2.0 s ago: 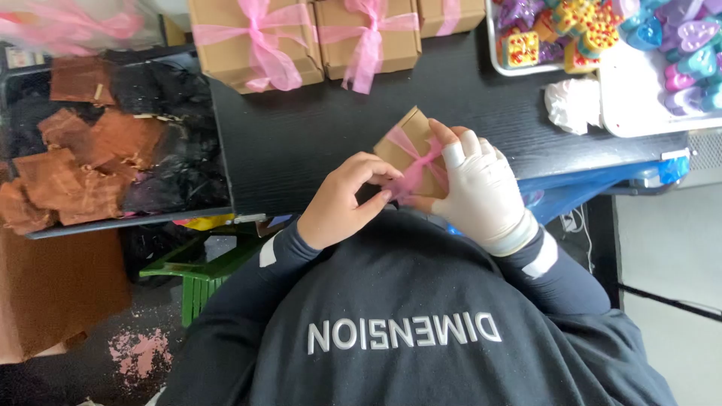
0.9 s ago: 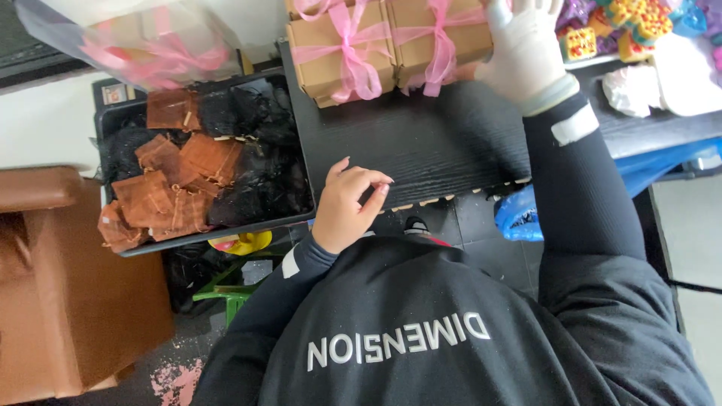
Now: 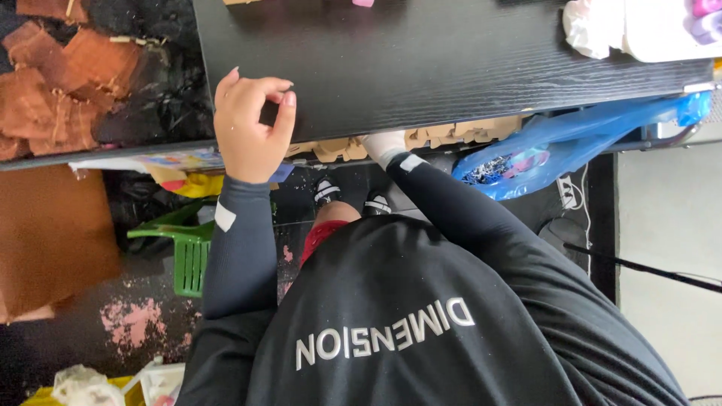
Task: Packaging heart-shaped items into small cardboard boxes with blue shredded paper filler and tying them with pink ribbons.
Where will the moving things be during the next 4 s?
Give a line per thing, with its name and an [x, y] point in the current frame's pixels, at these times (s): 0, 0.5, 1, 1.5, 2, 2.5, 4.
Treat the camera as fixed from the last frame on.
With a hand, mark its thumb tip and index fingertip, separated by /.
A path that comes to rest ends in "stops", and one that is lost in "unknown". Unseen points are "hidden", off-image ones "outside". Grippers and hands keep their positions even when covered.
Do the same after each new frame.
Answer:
open cardboard box: hidden hidden hidden [425, 167] [441, 90] [402, 84] [385, 52]
left hand: [288, 92]/[286, 89] [286, 93]/[284, 91] [287, 98]/[287, 98] [291, 98]/[291, 99] [328, 123]/[294, 56] [352, 75]/[321, 9] [447, 155]/[457, 147]
right hand: [354, 124]/[364, 112] [351, 115]/[358, 98] [366, 112]/[371, 102] [444, 208]/[447, 133] [439, 161]/[442, 69] [394, 152]/[389, 110] [470, 162]/[462, 150]

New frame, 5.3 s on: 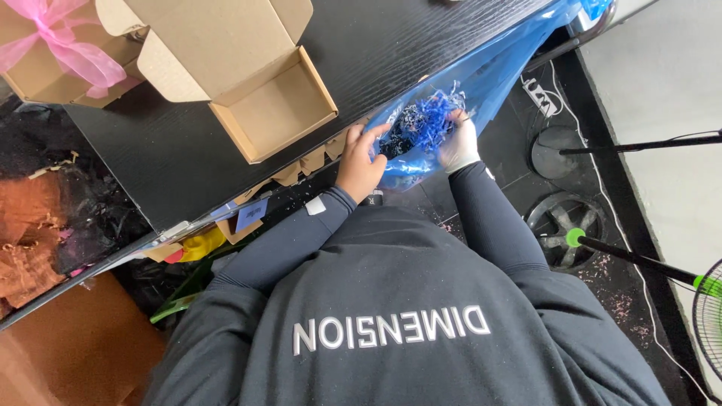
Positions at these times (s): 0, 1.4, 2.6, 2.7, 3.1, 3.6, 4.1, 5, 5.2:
bunch of blue shredded paper: [434, 117] [416, 128] [449, 106] [451, 103] [467, 90] [421, 112] [434, 107] [468, 100] [484, 99]
blue plastic bag: [457, 96] [465, 92] [446, 103] [445, 105] [443, 101] [470, 83] [471, 80] [442, 104] [443, 108]
left hand: [378, 156]/[388, 126] [400, 154]/[388, 124] [384, 161]/[377, 153] [381, 161]/[376, 153] [382, 160]/[377, 151] [399, 158]/[383, 117] [390, 150]/[385, 142] [386, 148]/[376, 149] [387, 148]/[376, 146]
right hand: [448, 113]/[438, 100] [414, 132]/[409, 105] [444, 98]/[446, 87] [449, 89]/[446, 80] [479, 67]/[458, 58] [429, 106]/[418, 95] [428, 107]/[428, 88] [486, 69]/[466, 70] [496, 70]/[475, 73]

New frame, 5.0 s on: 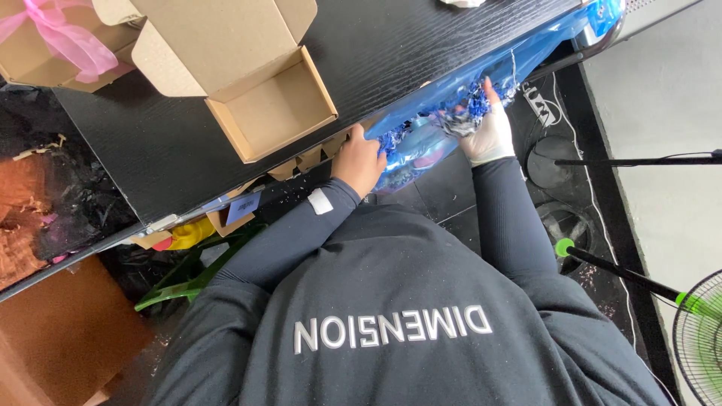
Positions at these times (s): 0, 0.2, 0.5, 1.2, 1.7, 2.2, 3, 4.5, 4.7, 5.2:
bunch of blue shredded paper: [469, 111] [485, 110] [521, 116] [428, 159] [327, 182] [267, 158] [303, 164] [318, 151] [285, 137] [282, 97]
blue plastic bag: [442, 118] [442, 123] [443, 126] [440, 100] stops
left hand: [384, 155]/[374, 155] [385, 155]/[374, 151] [386, 154]/[378, 130] [390, 159]/[396, 150] [311, 144]/[355, 126] [208, 119]/[249, 86] [247, 100]/[307, 51] [229, 102]/[321, 69] [241, 124]/[295, 83] [306, 99]/[290, 64]
right hand: [489, 80]/[469, 80] [499, 82]/[477, 84] [537, 94]/[515, 108] [519, 139]/[422, 132] [317, 193]/[322, 177] [296, 245]/[279, 181] [312, 207]/[305, 173] [318, 134]/[299, 109] [284, 146]/[249, 104] [325, 141]/[326, 111]

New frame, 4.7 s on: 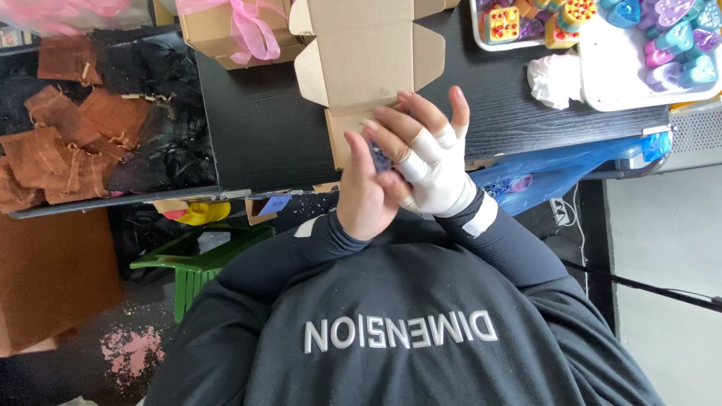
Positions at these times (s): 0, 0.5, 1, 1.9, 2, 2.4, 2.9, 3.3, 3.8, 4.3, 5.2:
bunch of blue shredded paper: [381, 158] [390, 124] [377, 138] [382, 145] [382, 147] [388, 155] [393, 148] [394, 150] [389, 146] stops
left hand: [346, 134]/[399, 114] [411, 132]/[409, 100] [382, 177]/[361, 158] [388, 195]/[365, 160] [382, 192]/[355, 161] [372, 195]/[361, 164] [381, 190]/[358, 170] [387, 196]/[375, 164] [357, 190]/[370, 146] [370, 194]/[373, 174] [373, 186]/[355, 176]
right hand: [383, 166]/[371, 124] [400, 167]/[411, 143] [401, 186]/[406, 134] [402, 190]/[397, 135] [403, 188]/[405, 133] [418, 183]/[415, 130] [411, 196]/[419, 156] [414, 193]/[435, 169] [392, 188]/[405, 170] [404, 194]/[416, 160] [411, 193]/[424, 162]

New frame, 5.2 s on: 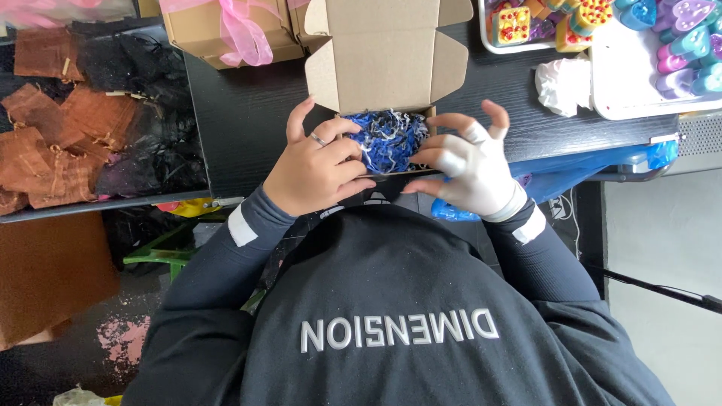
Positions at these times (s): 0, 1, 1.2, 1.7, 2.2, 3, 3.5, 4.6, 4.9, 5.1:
bunch of blue shredded paper: [387, 141] [384, 144] [382, 144] [399, 132] stops
crumpled white tissue: [564, 86] [564, 86] [564, 86] [564, 86] [546, 98] hidden hidden [400, 166] [421, 167] [413, 162]
purple heart-shaped piece: hidden hidden hidden hidden hidden hidden [569, 107] [398, 180] [393, 178] [388, 163]
left hand: [369, 186]/[351, 176] [378, 190]/[373, 172] [379, 187]/[369, 175] [381, 183]/[382, 162] [400, 179]/[407, 140] [389, 179]/[382, 136] [411, 161]/[413, 154] [380, 167]/[374, 118] [390, 190]/[376, 118] [397, 183]/[379, 121]
right hand: [407, 194]/[421, 162] [391, 196]/[415, 140] [387, 197]/[401, 147] [430, 166]/[449, 138] [505, 124]/[510, 98] [627, 40]/[696, 3] [551, 127]/[586, 84] [404, 197]/[395, 155] [406, 182]/[414, 164] [406, 178]/[427, 136]

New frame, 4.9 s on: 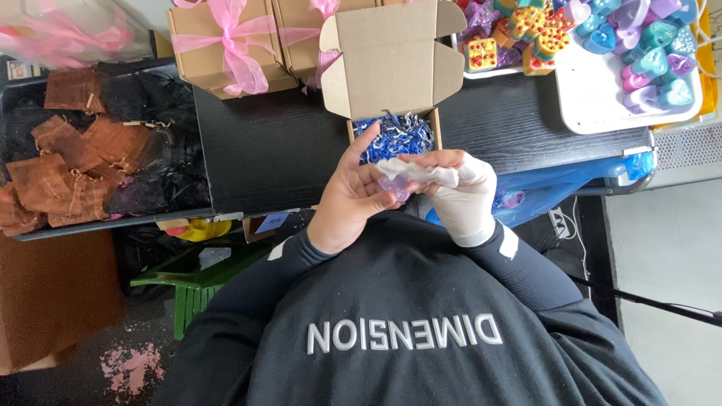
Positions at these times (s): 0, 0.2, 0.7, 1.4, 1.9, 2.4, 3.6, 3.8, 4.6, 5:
crumpled white tissue: [420, 173] [412, 168] [421, 175] [426, 223] [547, 155] hidden [432, 214] [454, 179] [422, 177] [403, 193]
purple heart-shaped piece: [395, 186] [390, 171] [371, 155] [420, 202] [337, 157] [326, 164] [323, 157] stops
blue heart-shaped piece: hidden hidden hidden hidden hidden hidden [392, 171] [393, 190] [396, 186] [372, 168]
left hand: [393, 197]/[378, 131] [399, 191]/[380, 133] [375, 175]/[358, 134] [413, 230]/[427, 192] [361, 169]/[338, 137] [346, 178]/[319, 153] [389, 190]/[385, 143] [385, 203]/[393, 150] [390, 192]/[379, 137] [367, 185]/[370, 149]
right hand: [408, 189]/[414, 171] [407, 185]/[426, 145] [411, 189]/[412, 168] [435, 213]/[412, 214] [557, 109]/[551, 127] [584, 47]/[609, 54] [395, 205]/[413, 163] [435, 163]/[443, 144] [408, 197]/[409, 167] [415, 207]/[412, 194]

